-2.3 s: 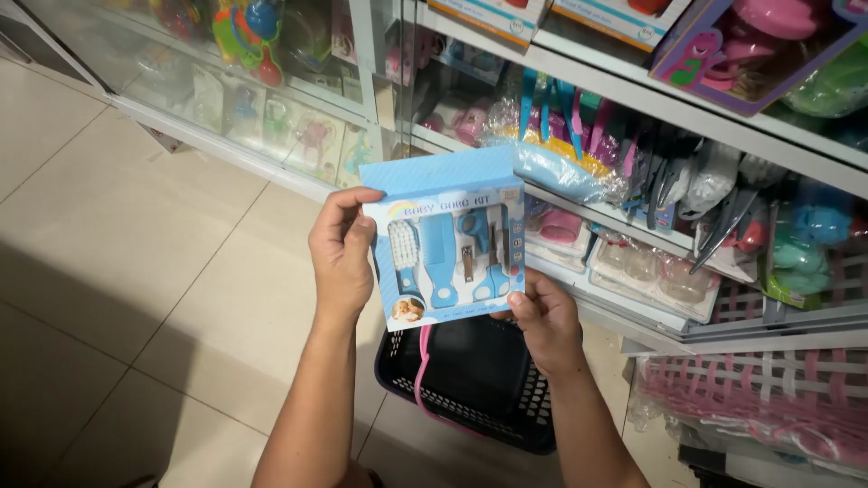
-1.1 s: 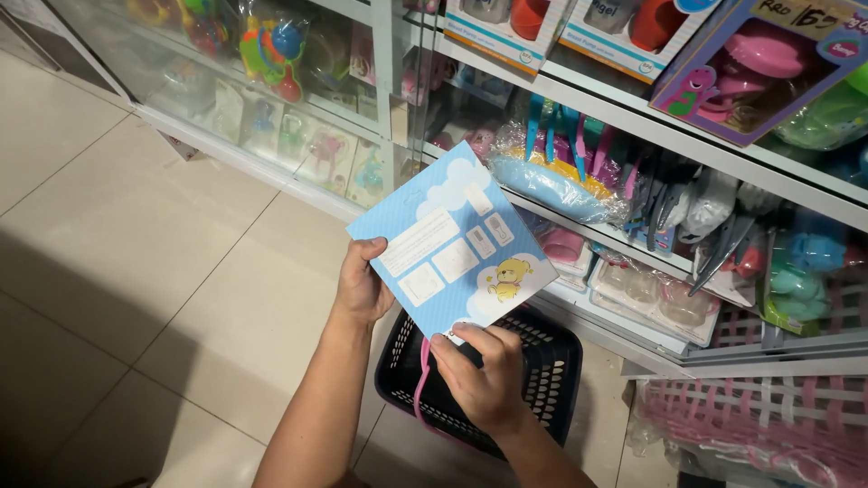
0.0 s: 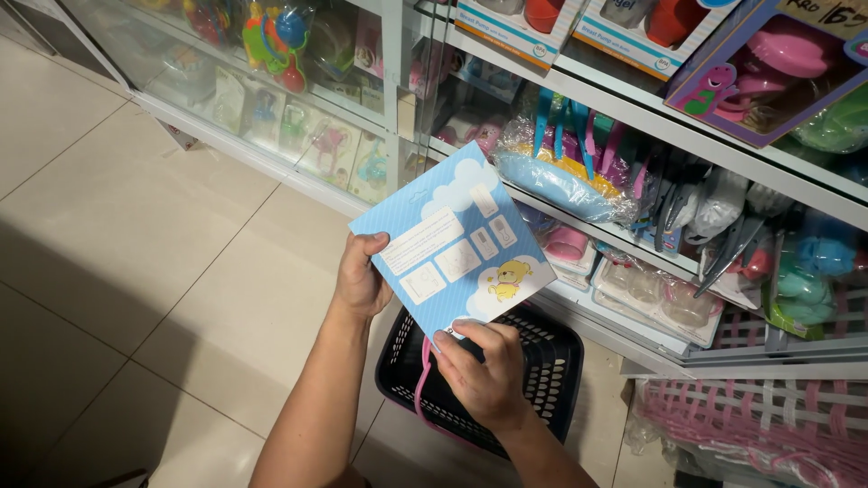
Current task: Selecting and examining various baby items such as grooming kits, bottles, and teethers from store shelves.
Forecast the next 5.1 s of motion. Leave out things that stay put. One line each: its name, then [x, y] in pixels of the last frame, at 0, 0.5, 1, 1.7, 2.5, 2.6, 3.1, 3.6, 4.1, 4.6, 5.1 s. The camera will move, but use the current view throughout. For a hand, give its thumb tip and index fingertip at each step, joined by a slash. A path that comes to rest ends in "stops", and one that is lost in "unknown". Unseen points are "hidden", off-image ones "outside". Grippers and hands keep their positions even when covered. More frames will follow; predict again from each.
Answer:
blue baby grooming kit box: [452, 244] [453, 246] [489, 249] [541, 168] [513, 130] [515, 130] [504, 124] [502, 128] [513, 132] [510, 130] [521, 122]
left hand: [381, 237]/[412, 214] [386, 241]/[414, 220] [467, 260]/[464, 230] [396, 234]/[416, 211] [394, 239]/[417, 222] [393, 240]/[416, 223] [391, 240]/[415, 223] [393, 241]/[417, 224] [391, 241]/[414, 223] [396, 240]/[419, 223] [409, 243]/[430, 230]
right hand: [435, 344]/[437, 334] [437, 347]/[439, 334] [459, 330]/[497, 284] [563, 195]/[553, 191] [525, 130]/[540, 141] [526, 134]/[540, 145] [520, 134]/[525, 146] [511, 120]/[516, 129] [535, 123]/[550, 104] [538, 124]/[550, 120] [571, 201]/[589, 185]

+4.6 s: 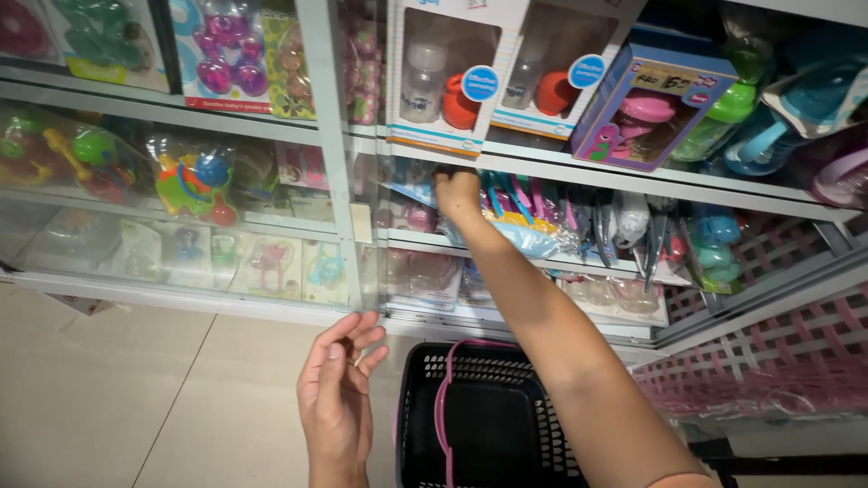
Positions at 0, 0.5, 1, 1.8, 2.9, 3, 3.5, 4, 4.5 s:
blue baby grooming kit box: [415, 186] [437, 181] stops
left hand: [336, 344]/[355, 316] [350, 341]/[368, 316] [382, 344]/[399, 321] [415, 345]/[430, 324] [460, 354]/[474, 338] [461, 354]/[475, 338] [451, 341]/[460, 326] [424, 332]/[434, 319] [426, 327]/[435, 310]
right hand: [439, 169]/[449, 162] [491, 233]/[502, 214] [495, 236]/[516, 203] [500, 295]/[493, 275] [567, 260]/[569, 244] [566, 271]/[573, 250] [515, 360]/[513, 348] [477, 401]/[482, 399] [452, 401]/[446, 390]

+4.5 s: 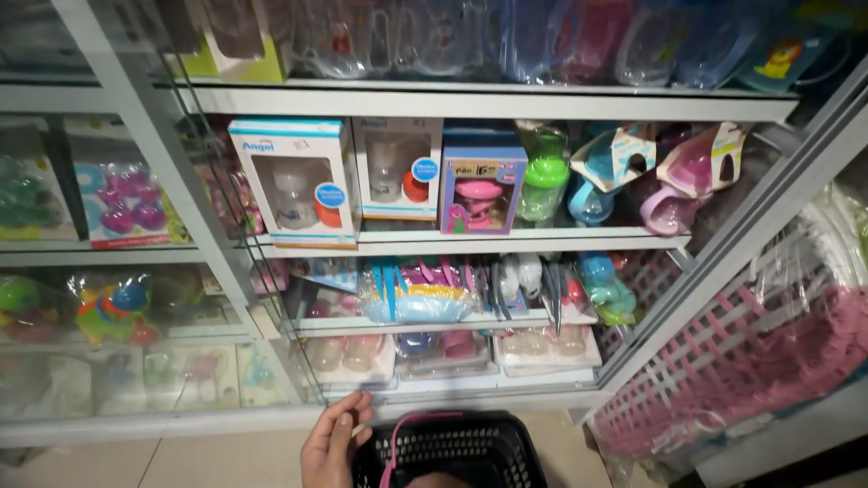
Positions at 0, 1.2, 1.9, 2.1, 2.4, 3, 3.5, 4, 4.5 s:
black shopping basket with pink handles: [448, 461] [448, 461] [448, 461] [448, 461] [448, 461] [448, 461] [448, 461] [448, 461] outside
sliding glass door with small handle: [142, 258] [142, 258] [142, 258] [142, 258] [184, 308] [250, 287] [354, 276] [408, 266] [430, 264]
left hand: [345, 415]/[356, 397] [320, 411]/[333, 391] [304, 414]/[316, 394] [285, 428]/[298, 407] [267, 435]/[280, 413] [265, 444]/[277, 424] [369, 455]/[373, 446] outside/[380, 477] outside/[365, 470]
right hand: outside/[398, 484] outside [320, 370]/[328, 340] [317, 362]/[324, 346] [323, 347]/[334, 345] [366, 348]/[375, 349] [439, 351]/[445, 350] [519, 342]/[518, 343] [524, 377]/[530, 363]

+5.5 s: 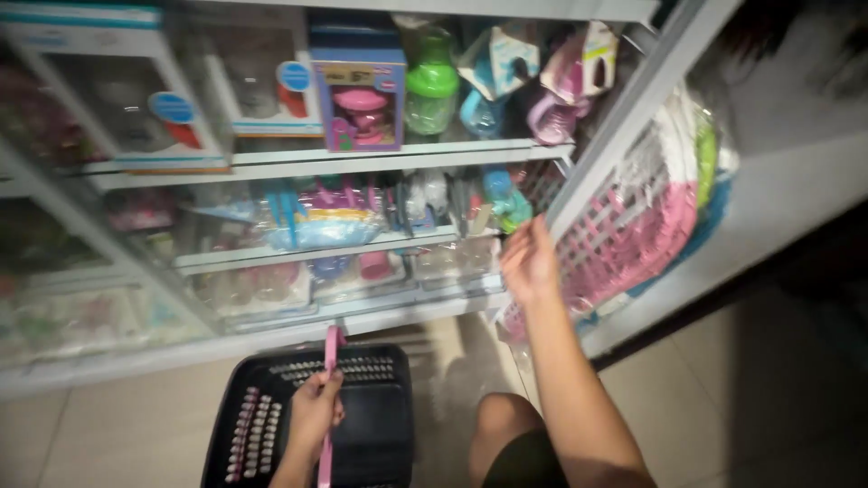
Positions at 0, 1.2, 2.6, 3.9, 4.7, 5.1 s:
black shopping basket with pink handles: [315, 427] outside outside outside outside outside
left hand: [339, 373]/[343, 384] outside outside outside outside outside
right hand: [542, 220]/[530, 226] outside outside outside outside outside

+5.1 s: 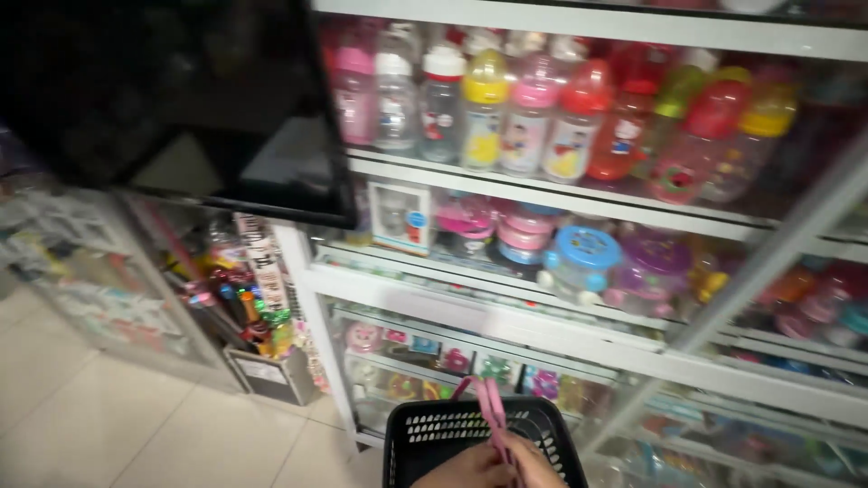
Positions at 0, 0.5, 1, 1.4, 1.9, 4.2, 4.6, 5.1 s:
black shopping basket with pink handles: [477, 454] [464, 439] [439, 413] [439, 428] [461, 442] [440, 435] [424, 427] [449, 429]
large sliding glass door: [556, 142] [556, 142] [565, 136] [599, 149] [718, 160] [843, 182] [817, 183] outside
left hand: [511, 474]/[523, 462] [351, 266]/[328, 240] [351, 250]/[319, 232] [386, 265]/[373, 247] [486, 298]/[474, 262] [425, 422]/[438, 408] [439, 409]/[447, 401] [441, 404]/[452, 393]
right hand: [504, 431]/[491, 441] [476, 418]/[465, 419] [461, 398]/[449, 402] [454, 402]/[442, 403] [476, 412]/[462, 411] [535, 294]/[556, 275] [532, 294]/[540, 275] [562, 302]/[574, 286]

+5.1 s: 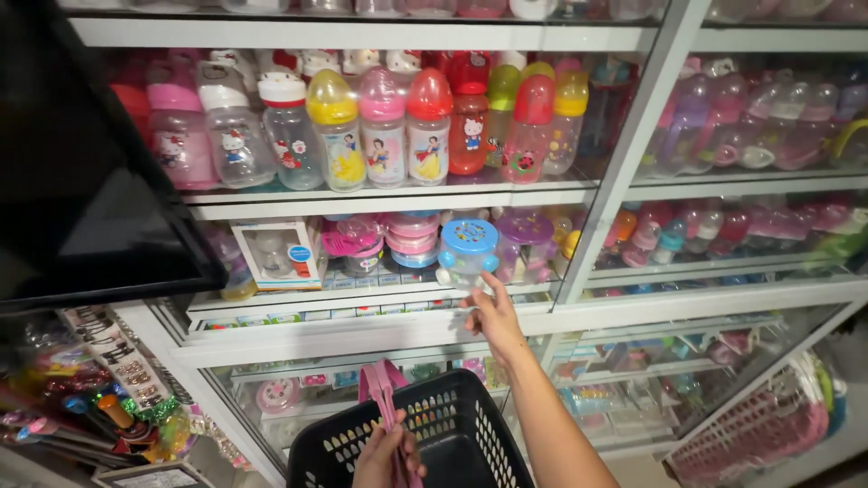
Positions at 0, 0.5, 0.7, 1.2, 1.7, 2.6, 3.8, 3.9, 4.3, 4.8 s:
black shopping basket with pink handles: [410, 450] [398, 464] [398, 463] [392, 474] outside outside outside outside outside outside
clear container with blue lid: [468, 249] [468, 249] [468, 249] [457, 254] [452, 259] [319, 432] outside outside [326, 442] [318, 457]
large sliding glass door: [658, 142] [690, 157] [568, 238] stops
left hand: [395, 429]/[402, 414] [394, 429]/[401, 416] [388, 426]/[396, 414] [375, 431]/[387, 421] [353, 447]/[367, 433] [312, 462]/[303, 431] [342, 463]/[342, 431] [345, 465]/[344, 433] [352, 471]/[353, 449] [340, 466]/[337, 436]
right hand: [476, 292]/[482, 275] [494, 289]/[503, 273] [488, 287]/[504, 265] [470, 274]/[495, 260] [495, 271]/[499, 270] [412, 409]/[405, 381] [394, 428]/[375, 390] [387, 436]/[375, 393] [398, 410]/[407, 358] [388, 453]/[398, 383]

